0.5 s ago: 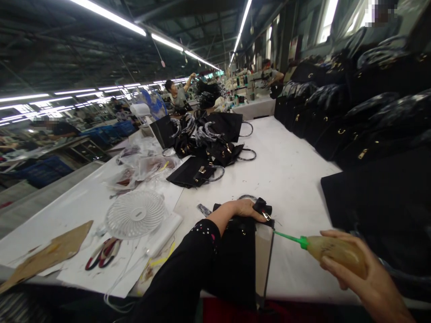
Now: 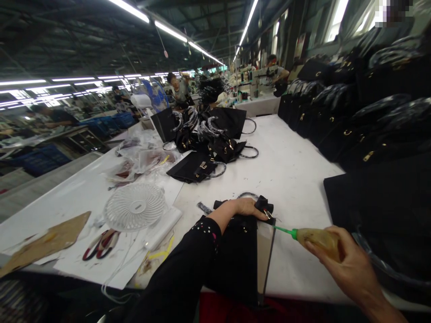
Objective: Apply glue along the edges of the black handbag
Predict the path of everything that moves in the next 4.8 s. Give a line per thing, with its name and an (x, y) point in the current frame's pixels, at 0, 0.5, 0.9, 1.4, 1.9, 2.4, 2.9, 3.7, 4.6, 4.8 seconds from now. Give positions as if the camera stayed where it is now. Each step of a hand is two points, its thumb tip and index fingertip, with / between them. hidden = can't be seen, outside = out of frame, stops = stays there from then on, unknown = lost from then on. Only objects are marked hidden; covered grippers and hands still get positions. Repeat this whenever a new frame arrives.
glue bottle with green nozzle: (318, 242) (317, 247) (314, 242) (315, 241) (313, 249) (316, 260) (316, 256) (323, 249) (317, 285) (318, 276)
right hand: (308, 240)/(321, 236) (308, 244)/(316, 237) (308, 241)/(315, 237) (309, 242)/(318, 240) (305, 247)/(313, 247) (308, 257)/(312, 258) (310, 257)/(311, 254) (313, 251)/(316, 246) (310, 279)/(308, 275) (314, 283)/(312, 274)

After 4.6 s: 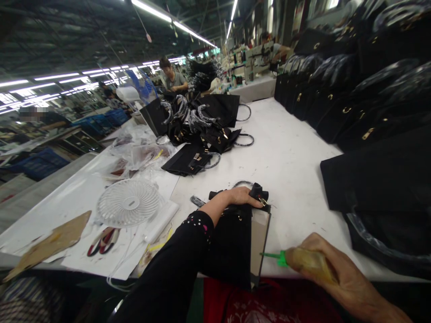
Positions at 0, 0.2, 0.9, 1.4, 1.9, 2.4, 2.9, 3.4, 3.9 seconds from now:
black handbag with tan side panel: (234, 238) (234, 238) (232, 237) (233, 236) (224, 230) (231, 222) (227, 227) (228, 227) (227, 231)
glue bottle with green nozzle: (309, 265) (311, 257) (308, 290) (311, 287) (308, 259) (307, 241) (307, 237) (306, 230) (308, 234)
left hand: (263, 207)/(258, 205) (263, 207)/(258, 205) (263, 206)/(258, 205) (263, 207)/(257, 205) (256, 192)/(251, 190) (254, 203)/(261, 201) (254, 206)/(243, 195) (254, 197)/(242, 190) (249, 202)/(243, 195)
right hand: (303, 260)/(300, 256) (306, 263)/(304, 256) (304, 291)/(304, 282) (305, 289)/(305, 282) (303, 261)/(303, 251) (302, 243)/(302, 232) (298, 238)/(305, 237) (299, 233)/(308, 233) (299, 233)/(308, 234)

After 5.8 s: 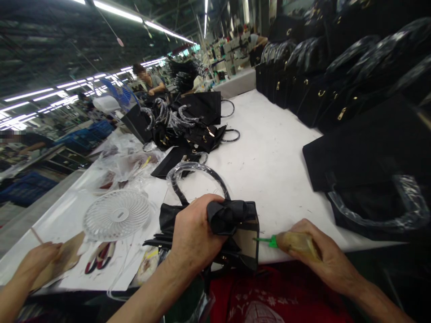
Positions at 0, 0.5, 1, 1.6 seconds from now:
black handbag with tan side panel: (211, 237) (210, 245) (207, 262) (217, 228)
glue bottle with green nozzle: (296, 245) (299, 253) (299, 263) (305, 228)
left hand: (222, 221)/(224, 208) (220, 231)/(220, 216) (213, 261)/(209, 241) (226, 237)/(231, 222)
right hand: (292, 249)/(292, 246) (295, 256)/(299, 253) (295, 267)/(296, 261) (298, 229)/(303, 221)

